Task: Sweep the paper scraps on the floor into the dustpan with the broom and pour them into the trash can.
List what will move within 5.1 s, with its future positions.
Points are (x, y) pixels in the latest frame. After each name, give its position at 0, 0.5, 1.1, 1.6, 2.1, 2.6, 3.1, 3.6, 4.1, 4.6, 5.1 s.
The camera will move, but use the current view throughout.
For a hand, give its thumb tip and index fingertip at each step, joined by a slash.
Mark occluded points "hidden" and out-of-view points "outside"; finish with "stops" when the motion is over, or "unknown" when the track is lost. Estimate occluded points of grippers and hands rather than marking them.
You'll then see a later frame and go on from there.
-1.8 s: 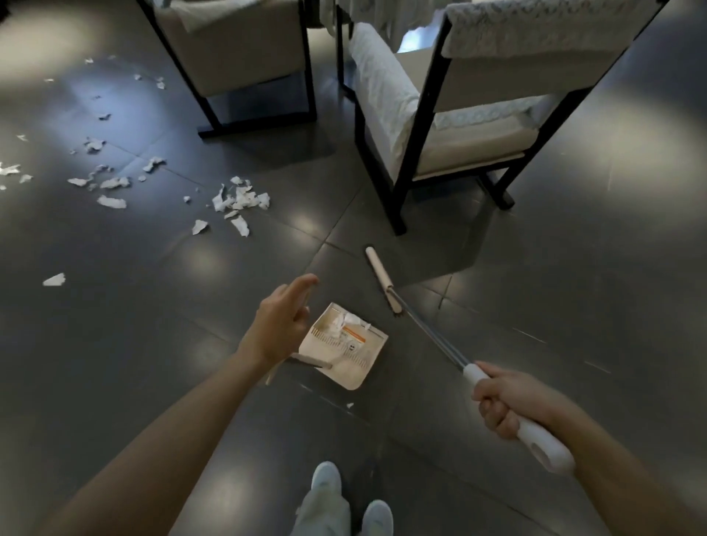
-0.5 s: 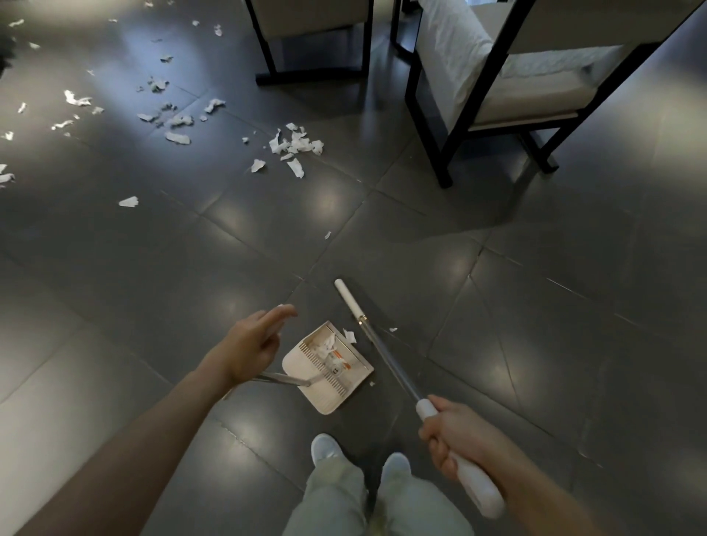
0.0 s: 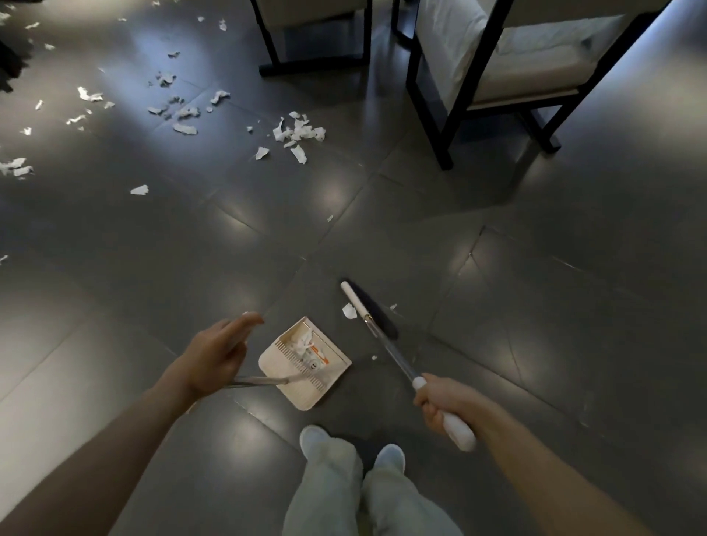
broom with white grip: (395, 355) (388, 396) (386, 341) (380, 438) (345, 530) (354, 429) (360, 379) (393, 279) (400, 269) (303, 236) (358, 267)
beige long-handled dustpan: (305, 364) (284, 404) (271, 397) (252, 429) (247, 507) (246, 489) (241, 431) (262, 332) (274, 256) (261, 231) (270, 242)
small white paper scrap: (349, 312) (349, 312) (349, 312) (349, 312) (328, 332) (348, 282) (347, 273) (347, 273) (347, 273) hidden hidden
left hand: (243, 340)/(261, 317) (215, 364)/(234, 337) (224, 361)/(244, 335) (227, 368)/(245, 345) (189, 441)/(213, 408) (194, 424)/(211, 404) (203, 376)/(220, 347) (230, 288)/(243, 260) (241, 214)/(258, 199) (249, 185)/(270, 167) (279, 214)/(302, 198)
right hand: (418, 402)/(418, 370) (412, 474)/(415, 425) (394, 400)/(402, 369) outside/(399, 494) outside (370, 526)/(379, 466) (385, 462)/(383, 426) (414, 323)/(415, 309) (408, 298)/(404, 291) (326, 261)/(327, 260) (357, 298)/(380, 284)

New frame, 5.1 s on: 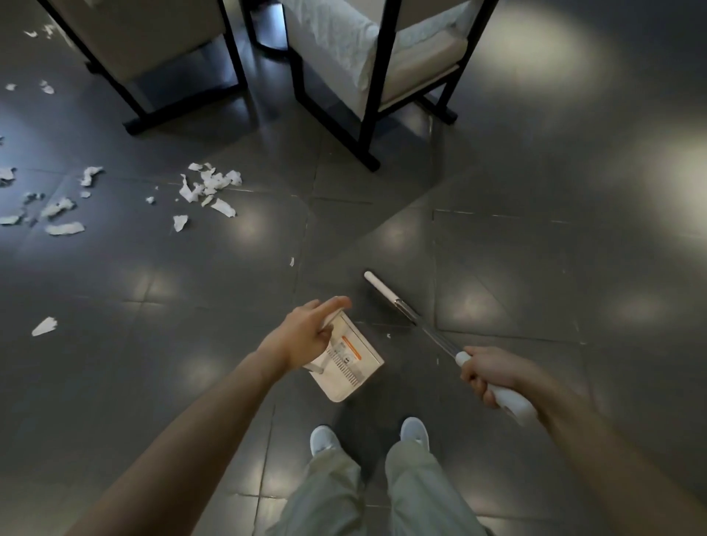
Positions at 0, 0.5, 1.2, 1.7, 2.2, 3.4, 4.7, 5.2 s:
broom with white grip: (436, 337) (399, 331) (308, 219) (261, 188) (218, 104) (180, 72) (140, 55) (123, 81)
beige long-handled dustpan: (344, 359) (348, 359) (248, 276) (240, 210) (196, 154) (151, 98) (120, 121) (104, 110)
pile of white paper scraps: (210, 185) (210, 185) (210, 185) (210, 185) (210, 185) (147, 76) (107, 113) (92, 106)
left hand: (335, 323)/(352, 296) (327, 306)/(342, 280) (204, 254)/(209, 227) (188, 191)/(190, 174) (146, 151)/(140, 120) (107, 103)/(99, 78) (72, 138)/(55, 123) (54, 122)/(37, 102)
right hand: (466, 375)/(462, 343) (445, 365)/(437, 354) (336, 237)/(329, 225) (293, 190)/(284, 195) (245, 114)/(241, 110) (201, 68)/(197, 77) (158, 53)/(159, 60) (144, 71)/(146, 86)

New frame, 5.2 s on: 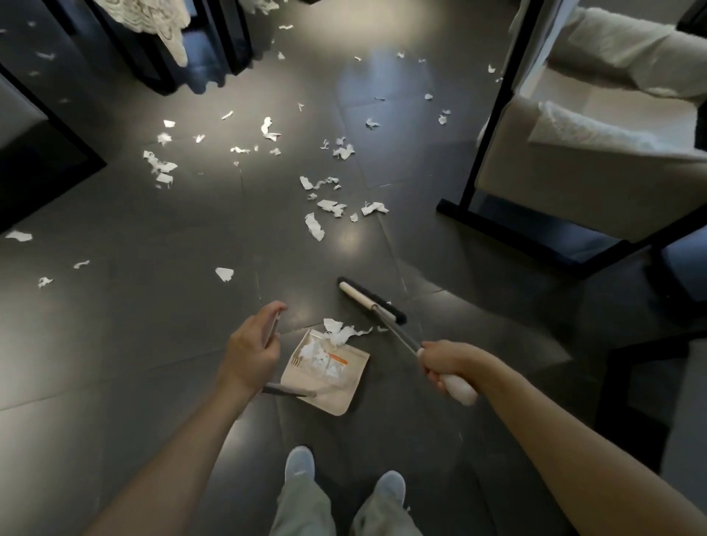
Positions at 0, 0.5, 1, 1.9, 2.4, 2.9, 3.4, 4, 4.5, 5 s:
broom with white grip: (401, 334) (363, 377) (398, 352) (358, 297) (297, 319) (349, 164) (360, 113) (289, 102) (294, 54) (276, 47)
beige long-handled dustpan: (325, 372) (298, 368) (314, 353) (263, 335) (244, 349) (256, 222) (258, 144) (253, 117) (243, 105) (253, 69)
pile of white paper scraps: (325, 353) (328, 347) (347, 331) (296, 342) (295, 339) (287, 271) (278, 232) (289, 216) (274, 206) (278, 184)
left hand: (274, 338)/(287, 310) (278, 313)/(292, 285) (287, 307)/(305, 285) (223, 304)/(236, 282) (203, 301)/(218, 274) (201, 199)/(208, 170) (220, 128)/(229, 99) (231, 88)/(241, 71) (207, 82)/(212, 67) (220, 51)/(222, 31)
right hand: (426, 363)/(417, 354) (400, 425)/(392, 394) (437, 411)/(436, 378) (383, 324)/(378, 317) (345, 343)/(336, 330) (366, 189)/(361, 186) (375, 134)/(370, 128) (305, 104)/(305, 117) (314, 58)/(310, 71) (297, 57)/(291, 55)

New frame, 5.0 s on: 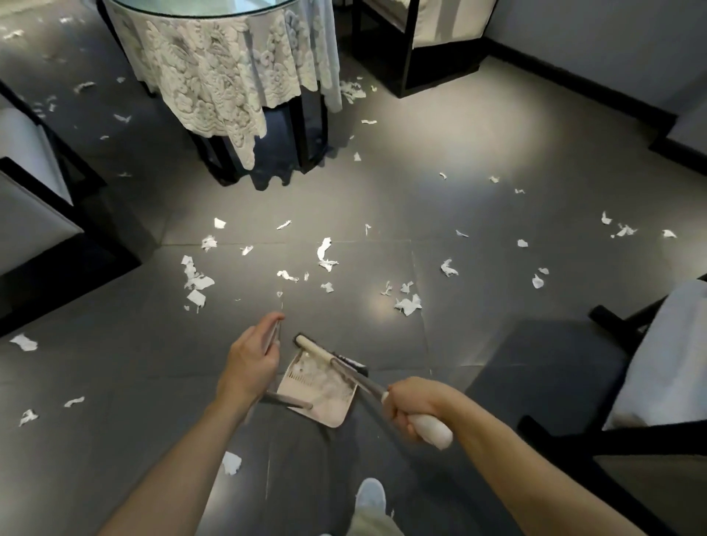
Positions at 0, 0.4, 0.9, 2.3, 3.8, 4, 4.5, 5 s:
broom with white grip: (362, 381) (378, 296) (245, 113) outside outside outside outside outside
beige long-handled dustpan: (318, 388) (321, 293) (195, 158) outside outside outside outside outside
pile of white paper scraps: (320, 376) (261, 272) (190, 146) outside outside outside outside outside
left hand: (274, 343)/(285, 316) (268, 273)/(272, 245) (144, 142)/(139, 112) outside outside outside outside outside
right hand: (395, 415)/(386, 417) (420, 327)/(398, 318) (292, 133)/(272, 123) outside outside outside outside outside

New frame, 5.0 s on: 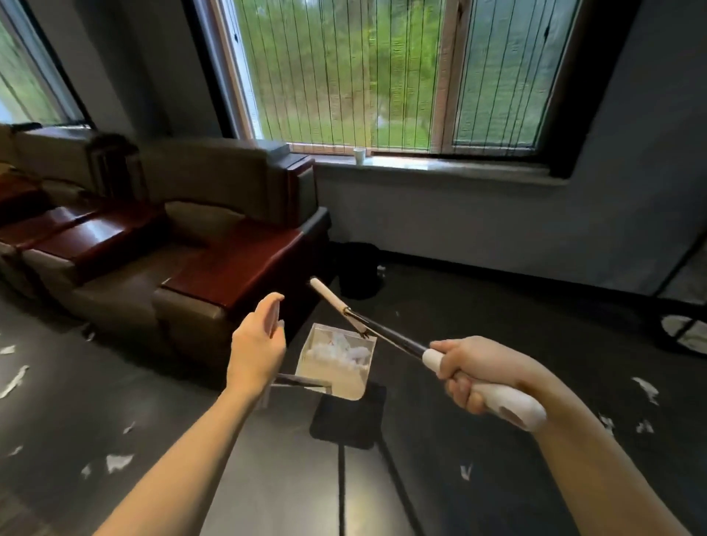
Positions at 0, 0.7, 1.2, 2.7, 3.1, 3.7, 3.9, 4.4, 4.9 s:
broom with white grip: (392, 337) (366, 177) (383, 158) (405, 167) (390, 185) (383, 194) (384, 190) (389, 204) (386, 198)
beige long-handled dustpan: (335, 362) (324, 189) (338, 180) (343, 171) (348, 183) (343, 179) (345, 173) (350, 193) (345, 191)
pile of white paper scraps: (339, 351) (328, 185) (340, 174) (348, 167) (354, 178) (346, 176) (349, 172) (353, 188) (346, 188)
left hand: (281, 322)/(279, 294) (308, 168)/(312, 153) (332, 167)/(339, 155) (361, 194)/(373, 189) (364, 202)/(359, 203) (361, 211)/(351, 206) (364, 205)/(353, 200) (356, 247)/(359, 236) (344, 244)/(342, 235)
right hand: (439, 374)/(421, 340) (388, 186)/(386, 181) (401, 167)/(400, 162) (418, 174)/(419, 170) (395, 202)/(402, 195) (389, 221)/(394, 210) (390, 217)/(395, 207) (394, 227)/(400, 219) (390, 222)/(396, 214)

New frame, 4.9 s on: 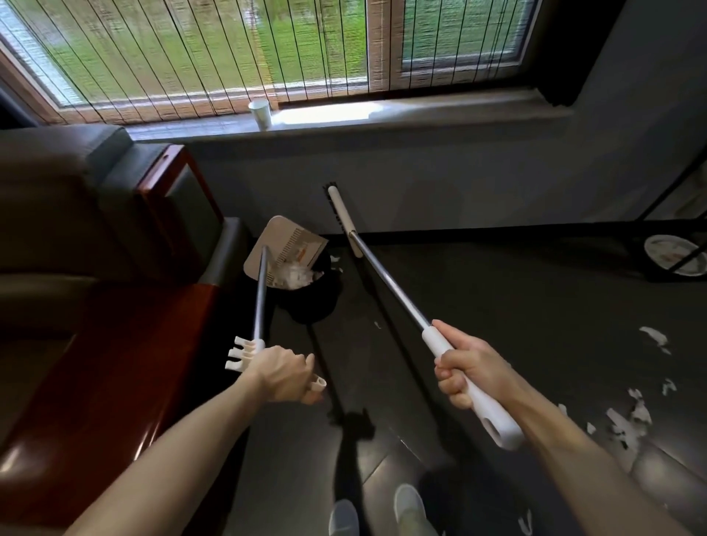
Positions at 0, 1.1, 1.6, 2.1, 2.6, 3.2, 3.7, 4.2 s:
broom with white grip: (394, 287) (390, 279) (396, 279) (421, 253) (504, 345) hidden hidden hidden
beige long-handled dustpan: (284, 254) (290, 241) (288, 258) (280, 255) (372, 458) outside hidden hidden
pile of white paper scraps: (294, 275) (316, 285) (316, 285) hidden hidden hidden hidden hidden
left hand: (324, 387)/(308, 351) (345, 403)/(335, 369) (342, 386)/(334, 343) (282, 52)/outside (395, 259)/(420, 201) unknown
right hand: (433, 365)/(425, 317) (424, 345)/(417, 304) (428, 339)/(418, 302) (464, 307)/(455, 273) (533, 459)/(541, 395) unknown

